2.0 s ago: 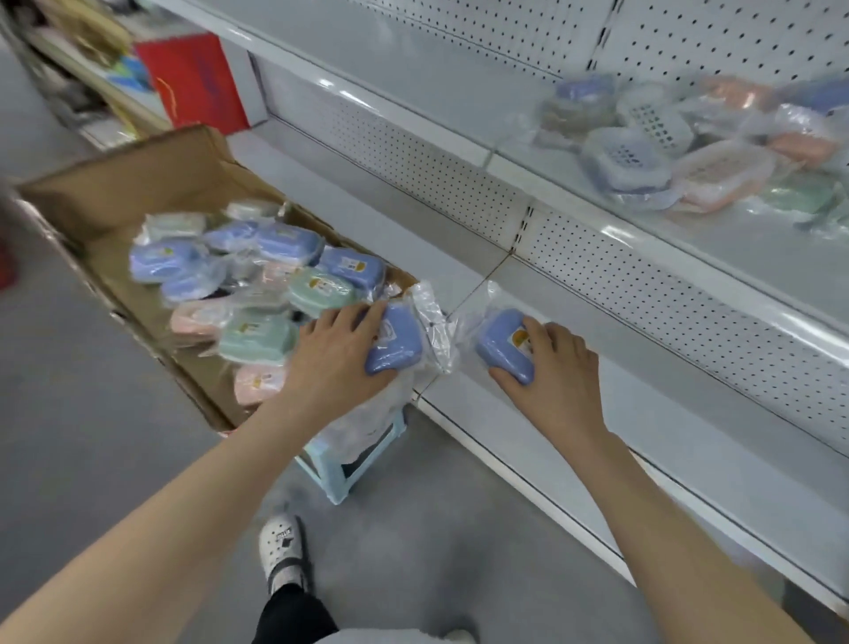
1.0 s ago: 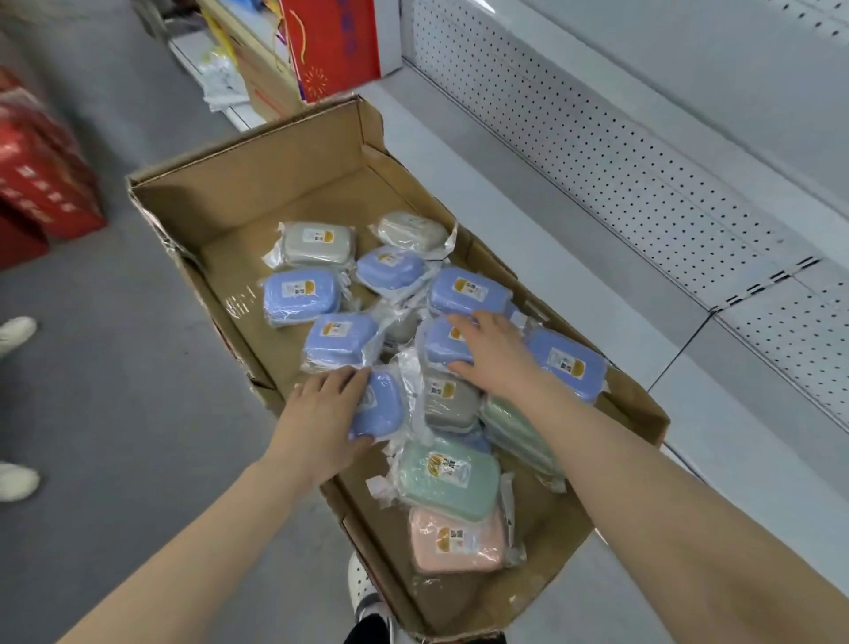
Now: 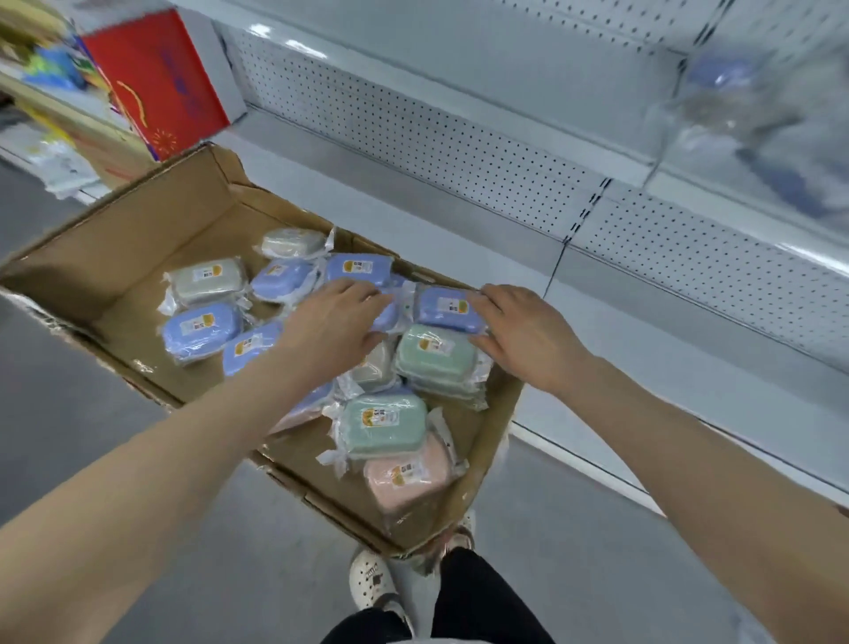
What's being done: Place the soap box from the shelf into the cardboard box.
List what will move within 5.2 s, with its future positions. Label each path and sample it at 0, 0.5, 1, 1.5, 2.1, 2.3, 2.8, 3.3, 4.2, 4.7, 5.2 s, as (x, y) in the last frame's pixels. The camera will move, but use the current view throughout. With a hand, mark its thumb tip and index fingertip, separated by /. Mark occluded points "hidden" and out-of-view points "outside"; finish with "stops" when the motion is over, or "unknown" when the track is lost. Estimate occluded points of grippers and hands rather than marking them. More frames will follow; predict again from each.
blue soap box with white slotted base: (789, 179) (789, 179) (789, 179) (833, 162) outside (844, 149) (827, 143) (684, 196) (228, 332) (201, 301) (183, 284)
pink soap box in plastic wrap: outside outside outside outside outside outside outside (844, 196) (341, 294) (256, 258) (251, 256)
left hand: (371, 344)/(378, 305) (673, 286)/(705, 239) outside outside outside outside (804, 184)/(826, 98) (671, 242)/(645, 166) (227, 364)/(200, 316) (176, 338)/(198, 294) (201, 303)/(207, 264)
right hand: (478, 339)/(478, 301) (815, 336)/(844, 290) outside outside outside outside outside (809, 243)/outside (334, 315)/(356, 261) (253, 272)/(260, 242) (263, 276)/(275, 251)

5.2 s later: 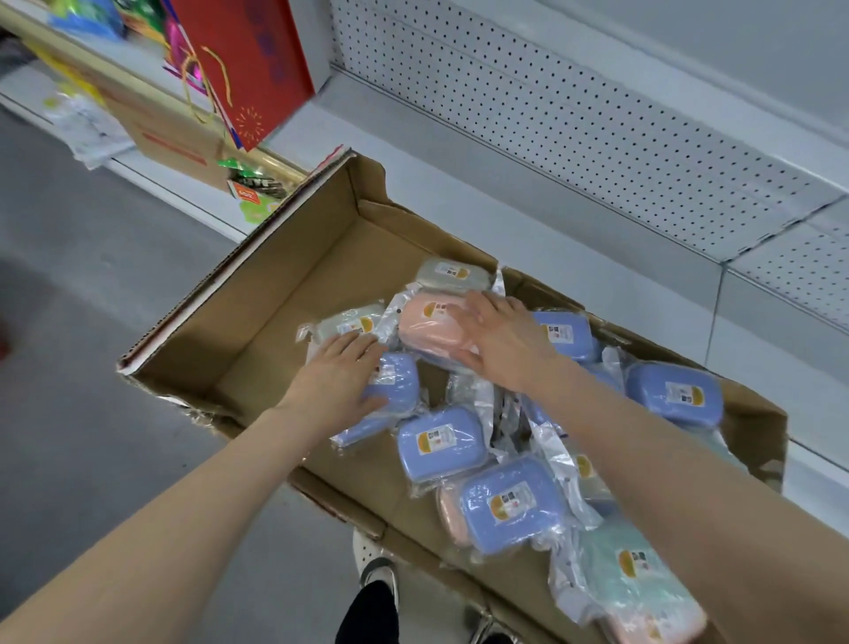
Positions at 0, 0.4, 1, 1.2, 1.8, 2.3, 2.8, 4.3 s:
blue soap box with white slotted base: (382, 385) (359, 368) stops
pink soap box in plastic wrap: (435, 324) hidden hidden hidden hidden hidden hidden (401, 303)
left hand: (388, 396)/(385, 338) (514, 421)/(525, 384) outside outside outside outside outside outside
right hand: (457, 355)/(461, 315) (669, 441)/(676, 387) outside outside outside outside outside outside

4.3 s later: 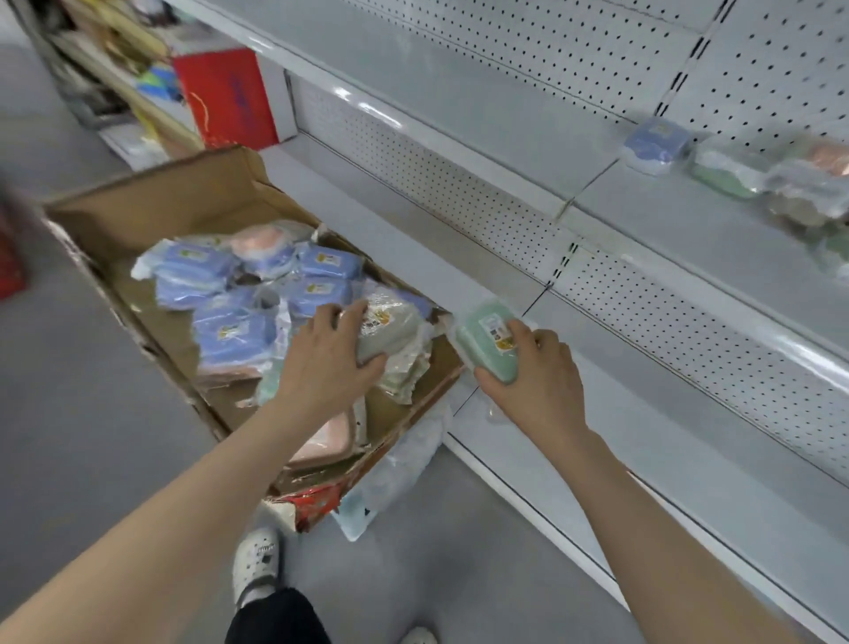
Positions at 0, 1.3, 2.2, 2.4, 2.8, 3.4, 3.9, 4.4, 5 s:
grey soap box in plastic wrap: (385, 327) (222, 289) (217, 294) stops
green soap box with white slotted base: (488, 340) (275, 270) (273, 262) stops
small blue soap box in plastic wrap: (657, 145) (657, 145) (657, 145) (657, 145) (657, 145) (657, 145) (677, 149) (670, 155) (658, 222)
pink soap box in plastic wrap: (828, 158) (828, 158) (828, 158) (828, 158) (828, 158) (828, 158) (827, 161) (823, 170) (795, 238)
left hand: (381, 354)/(362, 303) (202, 308)/(214, 271) (388, 328)/(400, 304) (506, 381)/(522, 351) (658, 313)/(683, 272) (682, 168)/(689, 128) (668, 170)/(683, 134) (669, 175)/(667, 138) (658, 254)/(649, 203)
right hand: (479, 373)/(511, 327) (263, 278)/(277, 256) (470, 385)/(494, 356) (594, 465)/(625, 429) (784, 411)/(826, 376) (837, 174)/outside (800, 186)/(839, 173) (804, 180)/outside (766, 273)/(835, 225)

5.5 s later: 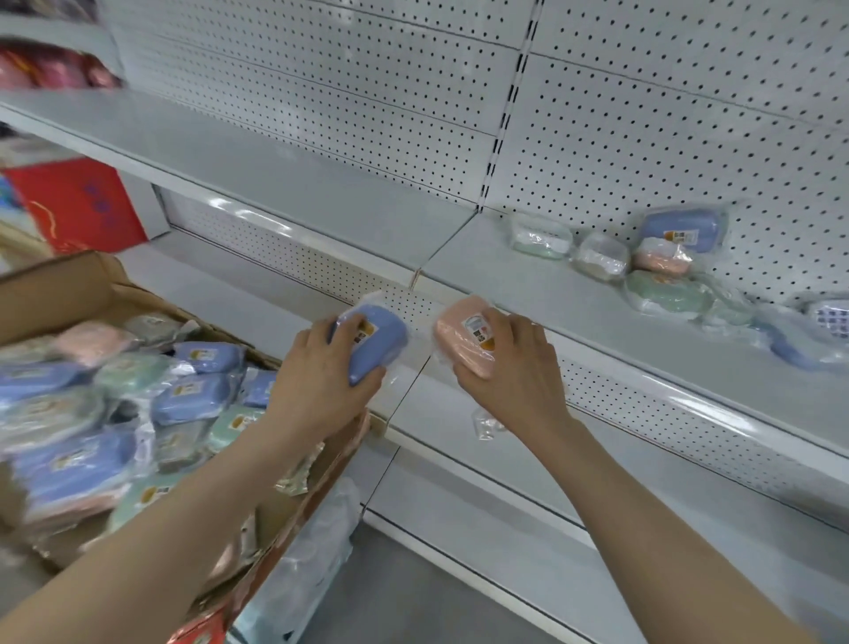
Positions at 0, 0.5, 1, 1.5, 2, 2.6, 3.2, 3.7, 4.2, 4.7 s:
small blue soap box in plastic wrap: (370, 340) (43, 383) (2, 391) (52, 370) (33, 376) stops
pink soap box in plastic wrap: (468, 335) (150, 363) (112, 389) (124, 387) (131, 390) stops
green soap box with white slotted base: (541, 236) (541, 236) (541, 236) (541, 236) (541, 236) (541, 236) (541, 236) (541, 236) (535, 248) (506, 245)
grey soap box with white slotted base: (601, 256) (601, 256) (601, 256) (601, 256) (601, 256) (601, 256) (601, 256) (601, 256) (590, 250) (583, 246)
left hand: (375, 368)/(358, 322) (34, 409)/(23, 376) outside (36, 395)/(53, 355) (63, 391)/(87, 360) (360, 442)/(379, 414) (530, 290)/(540, 257) (540, 251)/(542, 219) (531, 231)/(524, 228) (525, 220)/(512, 204)
right hand: (461, 369)/(488, 318) (137, 390)/(173, 335) (99, 409)/(129, 370) (119, 416)/(139, 378) (168, 413)/(187, 379) (472, 507)/(493, 464) (624, 347)/(642, 315) (601, 264)/(616, 244) (566, 263)/(603, 251) (607, 231)/(602, 224)

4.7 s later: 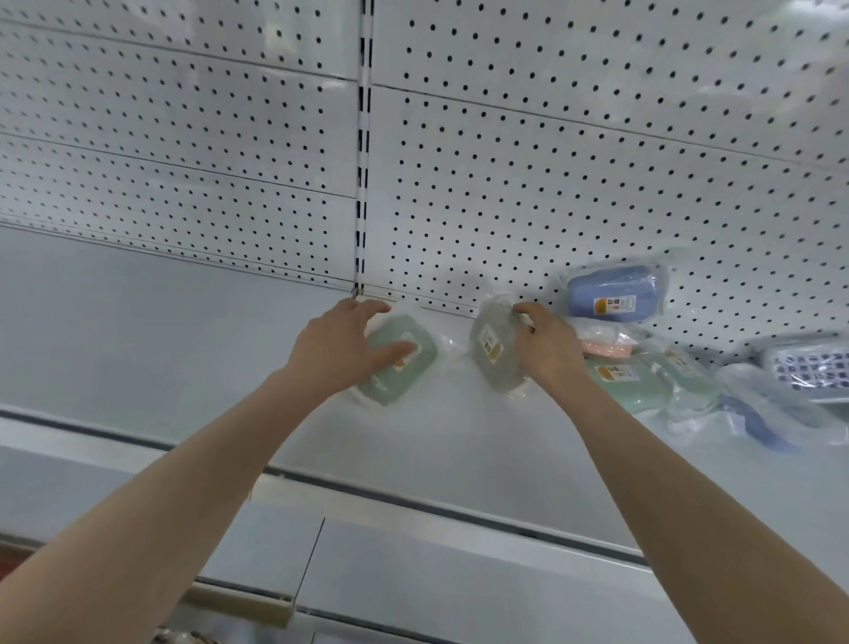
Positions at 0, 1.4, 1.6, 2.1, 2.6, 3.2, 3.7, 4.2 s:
green soap box with white slotted base: (395, 359) outside outside outside outside outside stops
grey soap box with white slotted base: (499, 344) outside outside outside outside outside stops
left hand: (410, 337)/(389, 306) outside outside outside outside outside outside (634, 485)/(634, 417)
right hand: (525, 321)/(516, 306) outside outside outside outside outside outside (759, 540)/(773, 482)

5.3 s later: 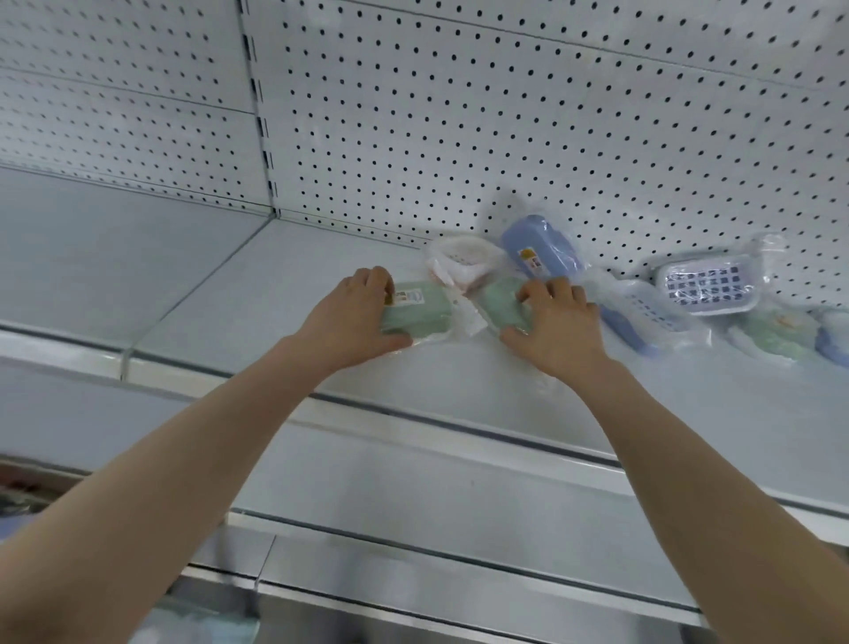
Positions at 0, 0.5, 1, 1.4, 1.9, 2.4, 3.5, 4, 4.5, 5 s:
green soap box in plastic wrap: (417, 309) (369, 366) (49, 565) outside outside outside hidden hidden hidden hidden
green soap box in plastic wrap: (509, 304) (489, 334) (252, 467) outside outside outside hidden hidden hidden hidden
pink soap box with white slotted base: (464, 260) (464, 260) (464, 260) (464, 260) (464, 260) (464, 260) (464, 260) (464, 260) (454, 251) (406, 282)
blue soap box with white slotted base: (541, 251) (541, 251) (541, 251) (541, 251) (541, 251) (541, 251) (541, 251) (541, 251) (520, 271) (514, 298)
left hand: (410, 341)/(389, 292) (375, 414)/(337, 336) outside outside outside outside (361, 337)/(365, 280) (490, 302)/(475, 251) (455, 248)/(436, 224) (417, 249)/(378, 249)
right hand: (507, 334)/(525, 299) (482, 369)/(517, 314) (234, 535)/(287, 432) outside outside outside (518, 381)/(535, 329) (545, 297)/(565, 253) (539, 271)/(549, 265) (528, 245)/(536, 261)

